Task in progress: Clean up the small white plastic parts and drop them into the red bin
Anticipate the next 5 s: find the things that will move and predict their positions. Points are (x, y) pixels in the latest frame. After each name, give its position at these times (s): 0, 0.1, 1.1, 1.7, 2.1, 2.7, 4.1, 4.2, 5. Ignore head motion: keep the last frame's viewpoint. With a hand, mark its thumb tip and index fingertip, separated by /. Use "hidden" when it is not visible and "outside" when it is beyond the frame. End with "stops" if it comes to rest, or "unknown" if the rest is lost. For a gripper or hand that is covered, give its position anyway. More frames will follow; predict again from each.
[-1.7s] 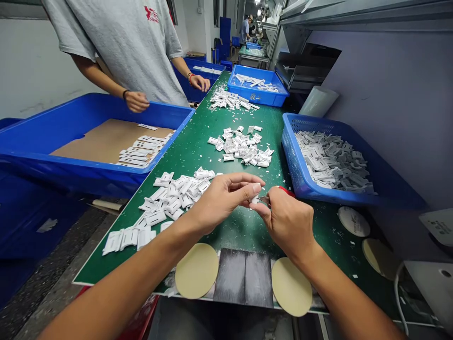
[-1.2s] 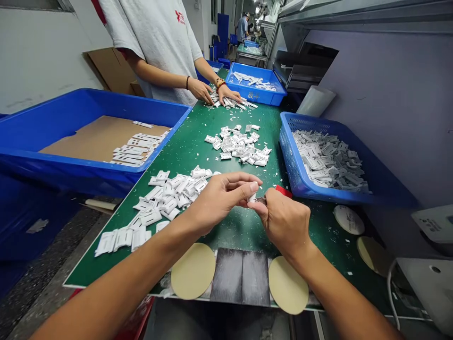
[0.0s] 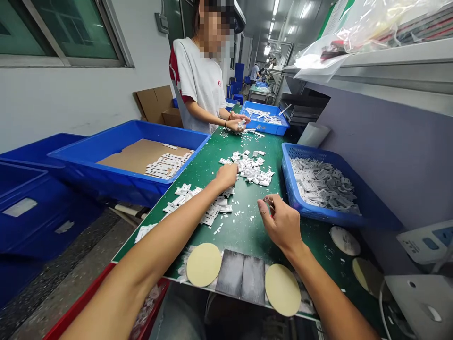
small metal trimming knife: (270, 204) (269, 197) (260, 212) (259, 212) stops
small white plastic part: hidden (241, 170) (249, 205) (248, 205) (249, 204) (248, 200) (250, 210) stops
left hand: (239, 178)/(241, 173) (243, 179)/(246, 175) (252, 204)/(253, 199) (252, 204)/(253, 200) (251, 203)/(252, 199) (252, 200)/(252, 196) (257, 199)/(257, 209) stops
right hand: (262, 203)/(264, 202) (267, 200)/(264, 193) (247, 216)/(263, 218) (247, 216)/(265, 219) (248, 215)/(265, 220) (249, 214)/(254, 217) (243, 220)/(261, 217) stops

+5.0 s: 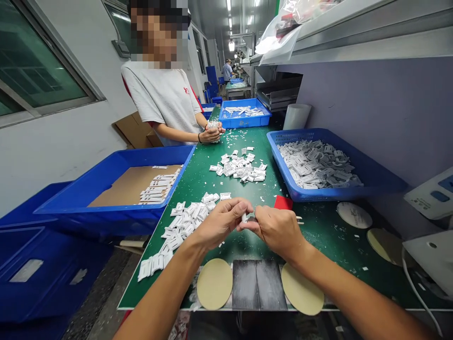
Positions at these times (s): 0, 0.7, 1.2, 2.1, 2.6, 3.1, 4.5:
small metal trimming knife: (255, 216) (261, 204) (261, 201) (261, 194) (256, 207) (256, 212) (256, 213)
small white plastic part: hidden hidden hidden (234, 199) (239, 204) (244, 209) (245, 211)
left hand: (248, 203)/(251, 214) (207, 189)/(212, 188) (237, 182)/(236, 178) (236, 197)/(234, 186) (241, 200)/(238, 195) (246, 206)/(244, 201) (248, 208)/(246, 203)
right hand: (242, 227)/(259, 221) (246, 215)/(254, 196) (257, 210)/(260, 190) (260, 201)/(256, 195) (247, 215)/(254, 211) (246, 220)/(260, 214) (246, 219)/(262, 217)

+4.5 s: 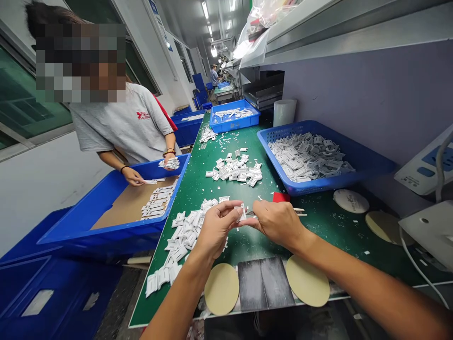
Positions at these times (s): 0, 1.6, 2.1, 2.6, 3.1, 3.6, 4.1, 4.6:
small metal trimming knife: (253, 213) (258, 219) (258, 219) (266, 211) (259, 212) (268, 201) (271, 198) (263, 198)
small white plastic part: (242, 212) (237, 218) (223, 208) hidden hidden hidden hidden hidden
small white plastic part: hidden hidden hidden hidden hidden hidden (249, 173) (227, 199)
left hand: (244, 209)/(242, 205) (240, 209)/(244, 204) (225, 200)/(229, 196) outside/(81, 335) outside (232, 192)/(234, 182) (253, 177)/(253, 175) (231, 200)/(227, 192)
right hand: (244, 220)/(260, 217) (244, 227)/(259, 223) (246, 223)/(260, 223) (253, 213)/(270, 220) (249, 212)/(264, 220) (256, 200)/(270, 210) (260, 196)/(270, 205) (254, 200)/(254, 195)

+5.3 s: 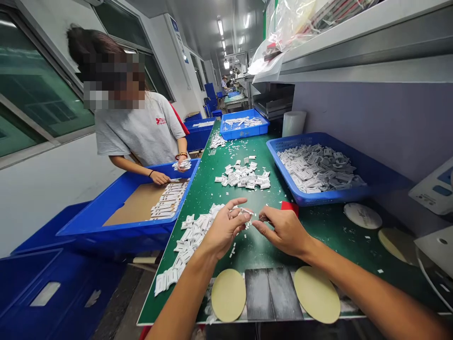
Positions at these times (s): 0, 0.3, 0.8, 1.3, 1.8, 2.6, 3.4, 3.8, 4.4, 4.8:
small metal trimming knife: (261, 216) (259, 215) (261, 221) (262, 223) (261, 223) (264, 222) (262, 224) stops
small white plastic part: (245, 212) (245, 214) (250, 218) (251, 219) (250, 218) (253, 217) (255, 224) stops
left hand: (251, 213)/(249, 203) (248, 210)/(249, 200) (254, 216)/(254, 210) (255, 217)/(254, 210) (255, 216)/(254, 210) (251, 210)/(253, 205) (256, 216)/(258, 211) stops
right hand: (256, 223)/(262, 223) (256, 222)/(262, 222) (252, 231)/(264, 225) (252, 231)/(266, 223) (252, 230)/(267, 226) (255, 228)/(260, 225) (252, 231)/(268, 225) (253, 229)/(269, 225) (251, 231)/(269, 226) (251, 233)/(267, 230)

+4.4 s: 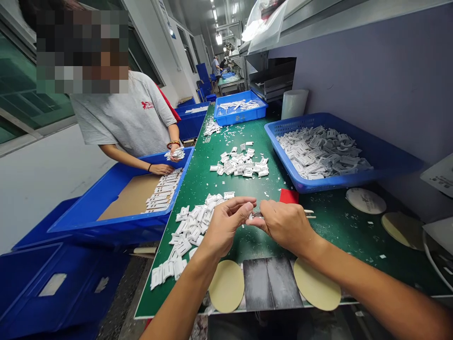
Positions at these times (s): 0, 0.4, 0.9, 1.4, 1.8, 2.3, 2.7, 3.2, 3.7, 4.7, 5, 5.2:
small metal trimming knife: (259, 214) (258, 216) (264, 211) (262, 211) (259, 212) (264, 197) (260, 202) (257, 206) (259, 209) stops
small white plastic part: hidden hidden hidden hidden (233, 156) (242, 187) (243, 194) (242, 203) (245, 204) (249, 208) stops
left hand: (253, 207)/(255, 202) (252, 205)/(254, 201) (218, 195)/(219, 188) (248, 167)/(245, 162) (240, 158)/(238, 157) (241, 190)/(239, 180) (243, 195)/(243, 188) (245, 201)/(241, 192) (245, 197)/(245, 194) (249, 202)/(249, 199) stops
right hand: (248, 223)/(267, 216) (248, 224)/(265, 220) (251, 214)/(268, 214) (254, 211)/(264, 214) (256, 210)/(264, 215) (259, 201)/(263, 201) (256, 204)/(258, 206) (252, 211)/(258, 208) (250, 216)/(259, 211) (250, 218)/(265, 213) stops

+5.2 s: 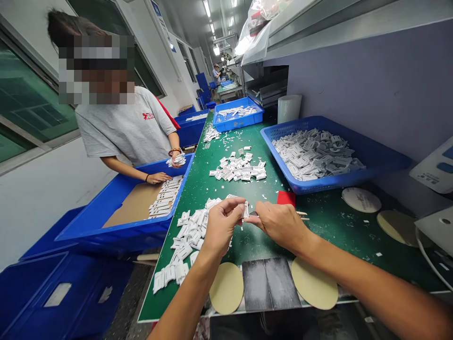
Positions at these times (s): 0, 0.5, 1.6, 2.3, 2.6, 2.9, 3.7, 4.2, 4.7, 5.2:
small metal trimming knife: (255, 213) (252, 221) (255, 215) (255, 217) (255, 217) (254, 218) (258, 214) (266, 201) (260, 214) (256, 216)
small white plastic part: hidden hidden hidden hidden hidden hidden hidden (248, 183) (243, 205) (246, 216)
left hand: (245, 205)/(246, 202) (244, 203)/(242, 199) (250, 207)/(253, 203) (250, 208)/(253, 204) (250, 207)/(253, 204) (250, 207)/(253, 204) (250, 179)/(248, 178) (248, 185)/(247, 181) (242, 200)/(240, 195) (246, 211)/(247, 205)
right hand: (247, 219)/(263, 217) (244, 227)/(257, 224) (246, 224)/(261, 216) (245, 223)/(263, 216) (245, 225)/(264, 218) (245, 225)/(263, 221) (248, 219)/(264, 217) (257, 202)/(264, 205) (251, 214)/(251, 211) (245, 229)/(259, 216)

